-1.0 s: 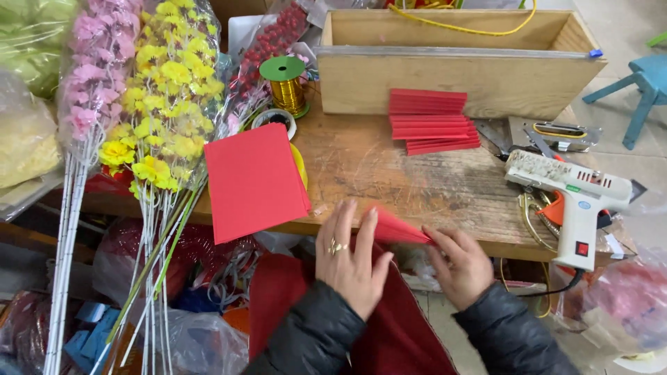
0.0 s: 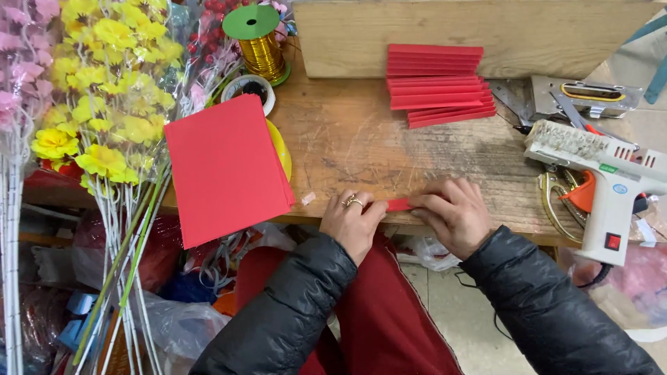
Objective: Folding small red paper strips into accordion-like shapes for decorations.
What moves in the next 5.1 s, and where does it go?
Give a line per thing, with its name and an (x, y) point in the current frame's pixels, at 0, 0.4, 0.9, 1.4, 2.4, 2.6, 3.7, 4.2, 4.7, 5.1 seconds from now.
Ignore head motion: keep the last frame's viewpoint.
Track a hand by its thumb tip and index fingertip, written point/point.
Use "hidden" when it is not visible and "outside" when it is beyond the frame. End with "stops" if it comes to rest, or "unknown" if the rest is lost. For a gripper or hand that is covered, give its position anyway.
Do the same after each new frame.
accordion-folded red paper strip: (396, 205) (394, 204) (394, 197) (395, 195) (390, 202) (387, 220) outside outside outside outside
left hand: (385, 213)/(386, 208) (382, 206)/(380, 205) (382, 198)/(377, 200) (382, 197)/(377, 199) (382, 242)/(354, 194) (381, 239)/(356, 205) (327, 299)/(326, 292) outside/(376, 324) outside/(379, 359) outside
right hand: (414, 211)/(412, 203) (411, 202)/(413, 195) (409, 196)/(413, 188) (397, 216)/(393, 192) (427, 209)/(432, 188) (411, 238)/(419, 205) (384, 354)/(388, 362) (400, 362)/(379, 357) outside outside

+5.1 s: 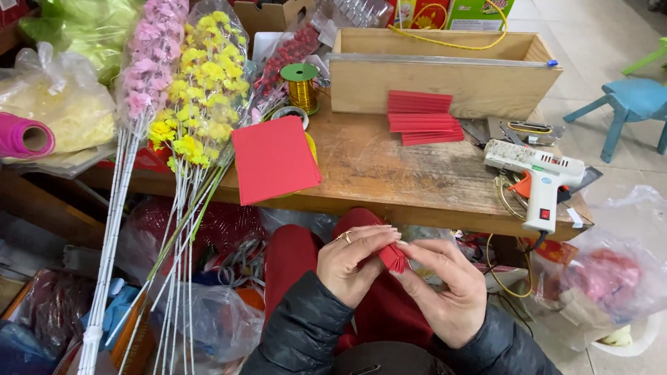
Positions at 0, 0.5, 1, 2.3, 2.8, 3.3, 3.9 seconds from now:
accordion-folded red paper strip: (391, 256) (386, 251) (384, 252) (378, 238) (417, 111) stops
left hand: (388, 251)/(397, 235) (386, 251)/(399, 240) (396, 258)/(399, 245) (310, 227)/(280, 211) unknown
right hand: (399, 273)/(404, 247) (398, 283)/(401, 259) (396, 291)/(398, 276) (417, 249)/(414, 237) (390, 215)/(387, 206) (349, 271)/(344, 266) (310, 192)/(303, 179)

